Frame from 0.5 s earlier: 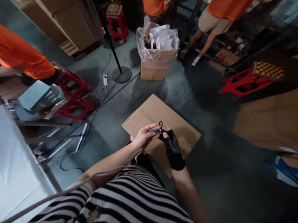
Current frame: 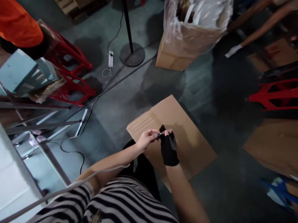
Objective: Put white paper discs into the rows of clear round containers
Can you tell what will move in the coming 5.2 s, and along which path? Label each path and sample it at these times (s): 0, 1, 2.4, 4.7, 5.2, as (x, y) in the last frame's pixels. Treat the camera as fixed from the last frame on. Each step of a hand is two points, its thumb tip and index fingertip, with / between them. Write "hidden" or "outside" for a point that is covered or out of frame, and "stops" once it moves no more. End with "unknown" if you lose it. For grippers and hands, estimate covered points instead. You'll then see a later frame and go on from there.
large taped cardboard box: (173, 140) (173, 140) (173, 140) (169, 135) (167, 136)
left hand: (157, 135)/(157, 132) (149, 116)/(149, 116) (152, 116)/(153, 116) stops

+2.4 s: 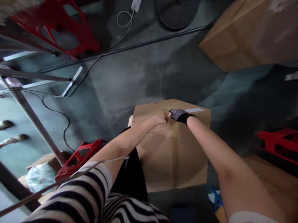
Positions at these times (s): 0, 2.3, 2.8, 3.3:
left hand: (166, 124)/(168, 123) (166, 127)/(170, 127) (168, 129)/(168, 125) (161, 142)/(162, 140)
right hand: (170, 116)/(170, 117) (192, 114)/(191, 116) (173, 129)/(172, 128) (180, 168)/(179, 169)

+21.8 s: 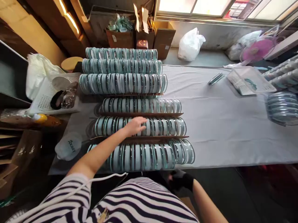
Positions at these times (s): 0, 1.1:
left hand: (145, 127)/(147, 121) (119, 161)/(118, 150)
right hand: (168, 178)/(172, 182) (167, 153)/(164, 143)

